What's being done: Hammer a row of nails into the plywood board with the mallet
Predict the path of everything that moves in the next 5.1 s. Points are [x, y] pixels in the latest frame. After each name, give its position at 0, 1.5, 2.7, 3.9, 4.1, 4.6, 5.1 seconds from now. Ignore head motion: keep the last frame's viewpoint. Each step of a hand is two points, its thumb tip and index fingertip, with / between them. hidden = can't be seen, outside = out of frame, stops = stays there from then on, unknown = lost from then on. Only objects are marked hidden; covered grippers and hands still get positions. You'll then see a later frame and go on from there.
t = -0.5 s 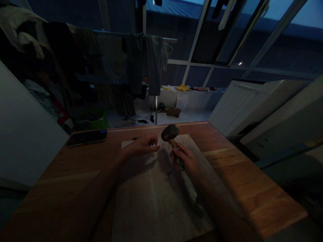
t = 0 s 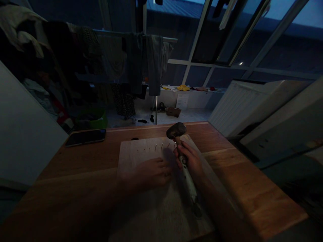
rubber mallet with white handle: [185, 167] [171, 165] [176, 165] [174, 166] [174, 166] [167, 172] [167, 174]
left hand: [166, 176]/[169, 177] [149, 147]/[150, 147] [157, 163]/[160, 162] [140, 150]/[144, 153] [143, 148]/[147, 147] [144, 148]/[146, 150] [144, 148]/[146, 150]
right hand: [177, 145]/[173, 143] [162, 145]/[162, 147] [168, 145]/[166, 145] [166, 146]/[164, 144] [164, 146]/[163, 147] [154, 154]/[152, 154] [152, 157]/[150, 157]

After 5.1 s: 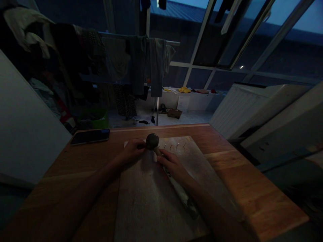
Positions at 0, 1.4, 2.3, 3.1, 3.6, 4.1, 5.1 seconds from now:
rubber mallet with white handle: [170, 174] [172, 167] [159, 177] [199, 186] stops
plywood board: [166, 186] [166, 186] [166, 186] [166, 186] [210, 174] [200, 180] [165, 184]
left hand: [147, 148]/[148, 150] [140, 149]/[142, 148] [140, 150]/[142, 144] [115, 195]/[125, 158] [181, 190]/[183, 165] [173, 179]/[173, 171] [148, 146]/[145, 142]
right hand: [156, 156]/[154, 157] [165, 147]/[162, 145] [146, 158]/[145, 159] [193, 180]/[190, 182] [250, 179]/[255, 172] unknown

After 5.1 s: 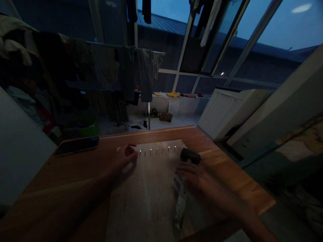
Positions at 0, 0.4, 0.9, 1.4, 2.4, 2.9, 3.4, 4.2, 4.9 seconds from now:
rubber mallet with white handle: [183, 185] [183, 185] [183, 185] [183, 185] [183, 185] [183, 185] [183, 185] [183, 185] [190, 195]
plywood board: [156, 188] [156, 188] [156, 188] [156, 188] [156, 188] [137, 196] [80, 212] [146, 195] [146, 194]
left hand: [138, 152]/[136, 147] [142, 155]/[142, 148] [145, 152]/[147, 152] [148, 151]/[150, 150] [127, 180]/[131, 173] [100, 190]/[104, 181] unknown
right hand: [188, 179]/[174, 171] [174, 147]/[169, 141] [168, 146]/[163, 145] [159, 149]/[154, 149] [197, 180]/[192, 177] [187, 197]/[183, 185] [147, 235]/[137, 212] [179, 194]/[174, 179] [181, 174]/[185, 170]

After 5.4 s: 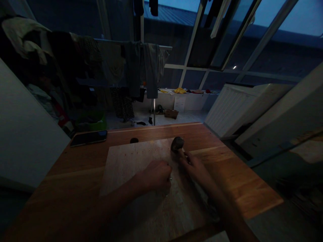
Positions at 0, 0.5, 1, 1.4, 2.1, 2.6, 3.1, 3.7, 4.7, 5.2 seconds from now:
rubber mallet with white handle: [193, 175] [186, 164] [187, 165] [185, 168] [186, 172] [187, 170] [186, 172] [185, 171] [182, 171] [183, 176]
left hand: [167, 182]/[166, 181] [168, 143]/[170, 140] [168, 148]/[171, 147] [169, 147]/[170, 147] [169, 148]/[171, 148] [163, 169]/[164, 164] [159, 167]/[160, 166] [160, 149]/[161, 153] [163, 148]/[162, 149] [162, 149]/[163, 150]
right hand: [181, 159]/[180, 155] [174, 144]/[177, 148] [177, 145]/[179, 150] [176, 146]/[178, 151] [175, 151]/[175, 155] [178, 148]/[180, 155] [175, 151]/[174, 155] [174, 151]/[174, 155] [172, 151]/[172, 158] [170, 154]/[168, 157]

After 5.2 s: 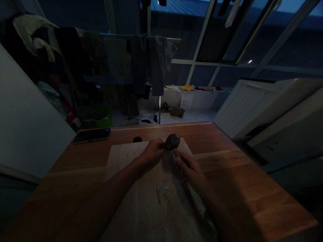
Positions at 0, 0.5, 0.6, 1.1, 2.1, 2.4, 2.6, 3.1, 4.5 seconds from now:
rubber mallet with white handle: [190, 183] [192, 176] [192, 176] [192, 175] [184, 174] [182, 174] [184, 179] [186, 172] [180, 176]
left hand: [167, 150]/[168, 151] [167, 171]/[163, 167] [168, 183]/[164, 180] [159, 160]/[161, 158] [159, 149]/[162, 149] [159, 151]/[162, 145] [159, 151]/[162, 146] [162, 168]/[161, 165] [153, 151]/[153, 152]
right hand: [175, 157]/[173, 160] [181, 153]/[181, 159] [182, 152]/[183, 159] [182, 151]/[183, 158] [170, 151]/[172, 157] [169, 153]/[169, 157] [167, 155]/[166, 157] [173, 149]/[175, 155] [165, 156]/[164, 158]

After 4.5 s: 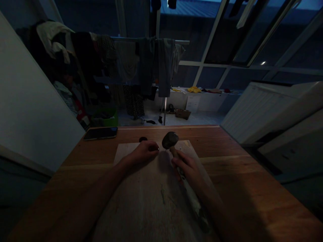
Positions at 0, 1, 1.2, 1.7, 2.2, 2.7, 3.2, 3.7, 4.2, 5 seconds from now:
rubber mallet with white handle: [185, 178] [188, 174] [188, 175] [186, 176] [175, 174] [172, 180] [180, 172] [179, 174] [179, 175] [171, 177]
left hand: [158, 152]/[158, 153] [172, 203]/[177, 194] [183, 204]/[183, 207] [151, 146]/[153, 145] [151, 152]/[154, 148] [151, 152]/[155, 143] [159, 186]/[166, 182] [160, 182]/[164, 183] [140, 153]/[142, 156] [145, 153]/[146, 152]
right hand: [171, 157]/[170, 159] [178, 153]/[179, 158] [178, 153]/[179, 159] [175, 153]/[176, 158] [164, 155]/[162, 155] [159, 161]/[156, 160] [170, 152]/[171, 156] [169, 153]/[170, 159] [168, 153]/[169, 158] [161, 156]/[160, 161]

